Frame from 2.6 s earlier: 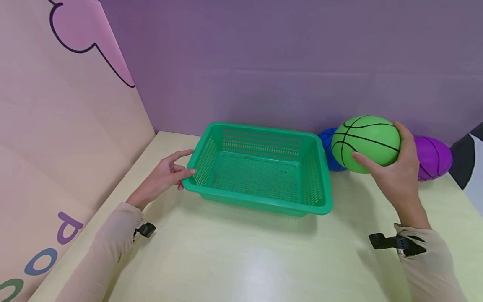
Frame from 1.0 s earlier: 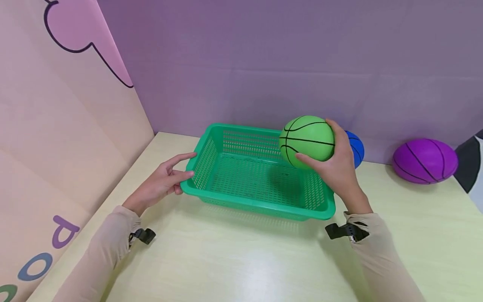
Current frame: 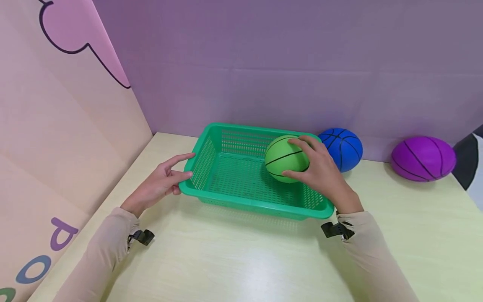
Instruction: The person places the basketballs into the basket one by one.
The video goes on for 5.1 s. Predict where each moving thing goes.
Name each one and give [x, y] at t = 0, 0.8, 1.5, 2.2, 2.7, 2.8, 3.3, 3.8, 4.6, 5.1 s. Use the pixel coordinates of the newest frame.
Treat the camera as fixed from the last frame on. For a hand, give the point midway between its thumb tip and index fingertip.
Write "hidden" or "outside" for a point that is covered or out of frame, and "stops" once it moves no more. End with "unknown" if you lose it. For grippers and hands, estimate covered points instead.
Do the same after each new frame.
blue basketball: [340, 149] [340, 149] [340, 149] [338, 150] [341, 156] [341, 156] [342, 158] [343, 159] [344, 160] [343, 163]
right hand: [293, 158] [296, 156] [324, 142] [341, 142] [347, 150] [347, 148] [344, 148] [347, 150] [351, 150] [347, 153]

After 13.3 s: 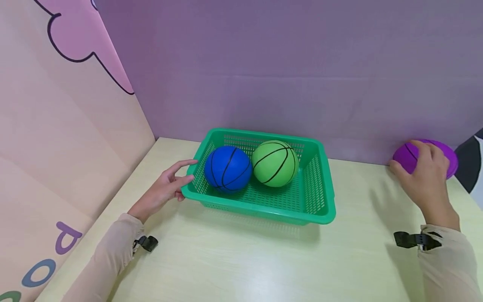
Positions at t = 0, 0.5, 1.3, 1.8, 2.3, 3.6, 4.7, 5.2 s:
purple basketball: [425, 161] [425, 162] [419, 174] [422, 174] [415, 168] [398, 148] [372, 146] [347, 154]
right hand: [406, 151] [431, 161] [425, 164] [432, 161] [427, 154] [409, 137] [381, 138] [355, 146]

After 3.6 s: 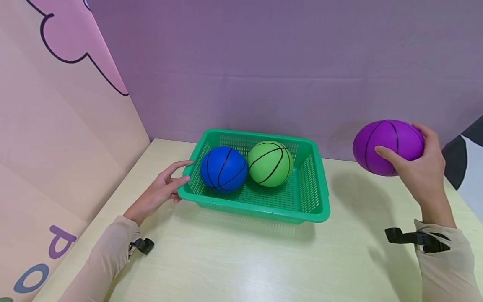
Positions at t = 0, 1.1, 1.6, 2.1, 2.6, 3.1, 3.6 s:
purple basketball: [389, 148] [364, 146] [341, 153] [311, 167] [296, 177] [294, 181] [289, 179]
right hand: [400, 137] [373, 138] [348, 146] [319, 158] [303, 168] [301, 171] [292, 176]

